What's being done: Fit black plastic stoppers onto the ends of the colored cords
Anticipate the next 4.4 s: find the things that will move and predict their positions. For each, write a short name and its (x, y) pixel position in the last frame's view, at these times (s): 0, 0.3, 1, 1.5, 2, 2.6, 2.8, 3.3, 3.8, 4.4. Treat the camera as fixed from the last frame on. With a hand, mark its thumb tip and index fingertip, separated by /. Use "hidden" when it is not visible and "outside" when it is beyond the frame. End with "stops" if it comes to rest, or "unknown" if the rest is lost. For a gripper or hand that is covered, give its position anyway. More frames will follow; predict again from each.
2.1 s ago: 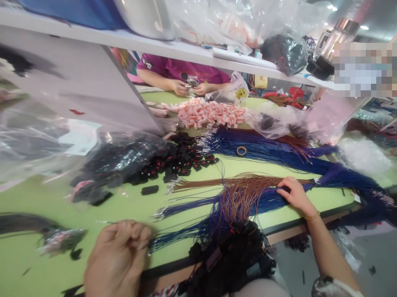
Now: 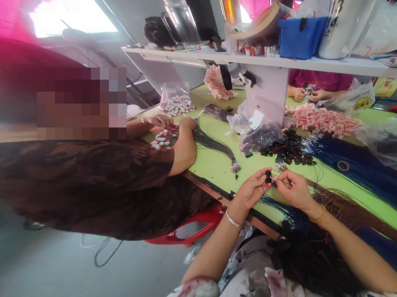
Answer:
black plastic stopper: (269, 177) (267, 178) (268, 179) (268, 179) (270, 180) (266, 184) (267, 187) (265, 186) (272, 182) (273, 181)
blue cord: (285, 185) (284, 186) (283, 185) (284, 186) (285, 188) (281, 192) (282, 194) (284, 194) (288, 192) hidden
left hand: (268, 177)/(271, 170) (266, 178)/(270, 170) (267, 179)/(270, 171) (268, 180)/(271, 171) (272, 182)/(271, 175) (269, 185)/(268, 179) (271, 189)/(269, 182) (267, 186)/(267, 181) (272, 182)/(273, 176) (273, 181)/(275, 174)
right hand: (279, 182)/(281, 186) (278, 184)/(279, 189) (275, 182)/(277, 189) (276, 182)/(279, 189) (275, 182)/(280, 190) (273, 188)/(273, 194) (272, 190)/(272, 195) (293, 181)/(294, 182) (283, 175)/(283, 179) (281, 184)/(283, 188)

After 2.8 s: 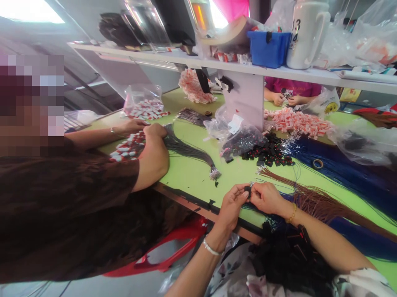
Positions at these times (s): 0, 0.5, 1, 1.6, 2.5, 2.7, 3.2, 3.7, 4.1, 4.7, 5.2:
black plastic stopper: (247, 191) (246, 191) (253, 187) (254, 185) (254, 187) (254, 190) (253, 190) (257, 188) stops
brown cord: hidden hidden hidden hidden hidden hidden hidden hidden (275, 175) (269, 184) (269, 186)
left hand: (251, 193)/(250, 186) (247, 191)/(247, 185) (253, 186)/(253, 180) (253, 185)/(256, 178) (255, 187)/(255, 183) (256, 189)/(255, 185) (255, 188)/(255, 184) (258, 187)/(259, 183) stops
right hand: (253, 194)/(254, 200) (275, 182)/(277, 184) (263, 178)/(264, 182) (262, 187)/(264, 191) (261, 188)/(261, 193) (259, 192)/(260, 196) (278, 177)/(278, 179) (276, 178)/(277, 178) (275, 174)/(275, 176) (267, 185)/(268, 188) (266, 186)/(267, 189)

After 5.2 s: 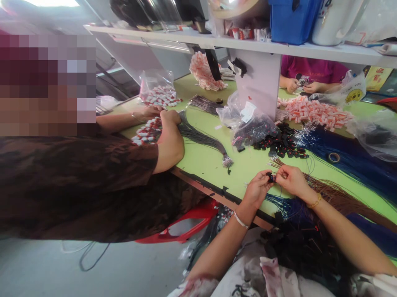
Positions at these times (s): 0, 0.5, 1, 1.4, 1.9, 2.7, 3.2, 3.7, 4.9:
black plastic stopper: (241, 148) (241, 148) (241, 148) (241, 148) (241, 148) (245, 151) (249, 159) (255, 180) (262, 182)
left hand: (270, 176)/(270, 172) (273, 178)/(272, 174) (273, 178)/(272, 174) (351, 293)/(346, 241) (274, 182)/(279, 177) (242, 154)/(244, 150) (251, 161)/(254, 158) (255, 177)/(258, 172) (264, 179)/(263, 179)
right hand: (278, 177)/(279, 179) (278, 177)/(278, 180) (279, 173)/(280, 178) (277, 175)/(279, 180) (265, 189)/(266, 190) (267, 188)/(268, 190) (267, 185)/(266, 186) (266, 186)/(268, 188) (268, 185)/(269, 188)

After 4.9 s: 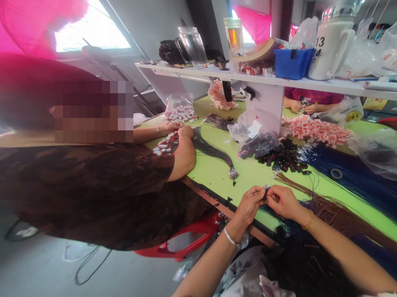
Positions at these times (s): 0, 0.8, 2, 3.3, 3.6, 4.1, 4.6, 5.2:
black plastic stopper: (265, 194) (264, 196) (270, 191) (272, 192) (274, 193) stops
blue cord: (274, 198) (281, 203) (283, 205) hidden hidden (287, 201) stops
left hand: (267, 192)/(266, 192) (266, 193)/(266, 190) (271, 188)/(271, 186) (273, 189)/(272, 188) stops
right hand: (270, 198)/(271, 201) (281, 185)/(281, 186) (279, 189)/(280, 193) (277, 193)/(277, 196) (279, 190)/(280, 195) (291, 179)/(291, 181) (293, 180)/(292, 179) (289, 177)/(287, 177)

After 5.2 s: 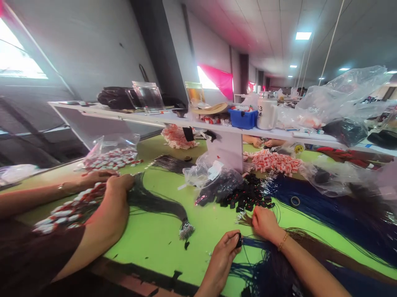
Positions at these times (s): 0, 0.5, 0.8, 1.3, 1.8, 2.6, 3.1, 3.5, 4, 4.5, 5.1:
black plastic stopper: hidden hidden hidden hidden hidden hidden hidden hidden (224, 212) (209, 228) (221, 231)
brown cord: (254, 219) (249, 226) (250, 235) (249, 237) (247, 239) hidden hidden hidden hidden hidden hidden
blue cord: hidden hidden hidden hidden hidden hidden hidden hidden hidden (226, 257) (233, 239)
left hand: (238, 236)/(238, 234) (239, 236)/(239, 232) (238, 236)/(239, 233) (239, 236)/(239, 234) (241, 237)/(240, 236) (293, 290)/(291, 266) (237, 211)/(243, 207) (234, 215)/(232, 211) (229, 206)/(227, 210) (210, 221)/(212, 217) (220, 230)/(220, 221)
right hand: (254, 217)/(253, 218) (245, 228)/(244, 230) (246, 235)/(247, 239) (247, 237)/(249, 241) (245, 237)/(247, 242) (238, 250)/(242, 251) (231, 265)/(233, 264) (231, 269)/(234, 264) (233, 267)/(231, 264) (235, 261)/(235, 264) (229, 238)/(231, 241)

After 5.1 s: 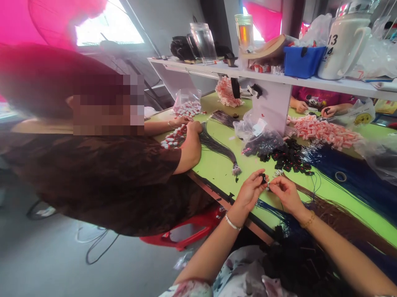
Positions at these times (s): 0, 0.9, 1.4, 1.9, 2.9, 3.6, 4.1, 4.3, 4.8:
black plastic stopper: (263, 178) (267, 186) (269, 186) (266, 185) (267, 189) stops
left hand: (262, 177)/(263, 171) (268, 185)/(269, 179) (270, 186)/(269, 181) (265, 183)/(265, 180) (267, 188)/(267, 183) (271, 186)/(269, 182) (273, 189)/(270, 185) stops
right hand: (270, 186)/(270, 188) (274, 190)/(276, 194) (273, 187)/(275, 193) (272, 190)/(273, 194) (273, 191)/(275, 195) (272, 189)/(274, 193) (272, 191)/(276, 196) stops

